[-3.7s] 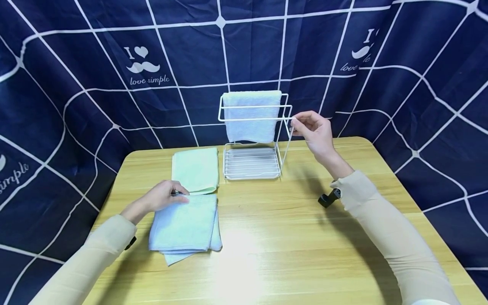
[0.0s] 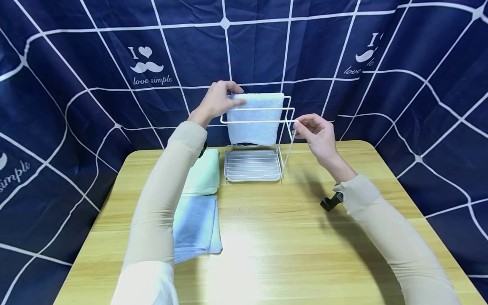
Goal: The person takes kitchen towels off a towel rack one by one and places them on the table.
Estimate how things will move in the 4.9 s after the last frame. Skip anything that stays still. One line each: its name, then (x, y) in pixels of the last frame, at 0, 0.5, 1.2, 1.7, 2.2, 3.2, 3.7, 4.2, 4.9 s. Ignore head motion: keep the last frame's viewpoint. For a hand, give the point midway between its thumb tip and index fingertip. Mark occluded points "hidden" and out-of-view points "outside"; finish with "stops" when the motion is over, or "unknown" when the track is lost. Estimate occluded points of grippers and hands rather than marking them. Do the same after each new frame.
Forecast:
pale blue kitchen towel: (255, 119) (255, 119) (254, 118) (255, 117) (255, 113) (254, 103) (255, 97) (256, 89) (260, 85)
left hand: (251, 95) (252, 97) (251, 97) (251, 95) (251, 90) (249, 78) (249, 73) (248, 67) (253, 66)

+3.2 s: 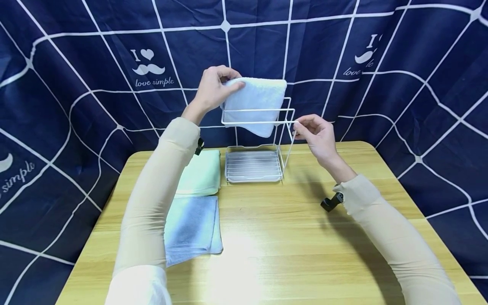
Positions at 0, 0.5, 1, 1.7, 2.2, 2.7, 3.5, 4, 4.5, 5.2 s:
pale blue kitchen towel: (254, 104) (255, 98) (256, 90) (260, 86) (259, 88) (252, 92) (253, 118) (251, 138) (250, 163) (261, 195)
left hand: (249, 80) (249, 74) (248, 68) (253, 68) (250, 71) (237, 71) (236, 85) (234, 107) (236, 134) (252, 171)

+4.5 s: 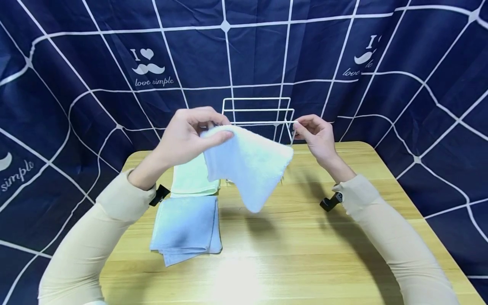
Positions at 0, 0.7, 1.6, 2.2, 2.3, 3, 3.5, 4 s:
pale blue kitchen towel: (250, 163) (261, 194) (272, 225) (267, 226) (265, 224) (260, 220) stops
left hand: (236, 133) (252, 171) (265, 208) (262, 208) (260, 205) (256, 194) stops

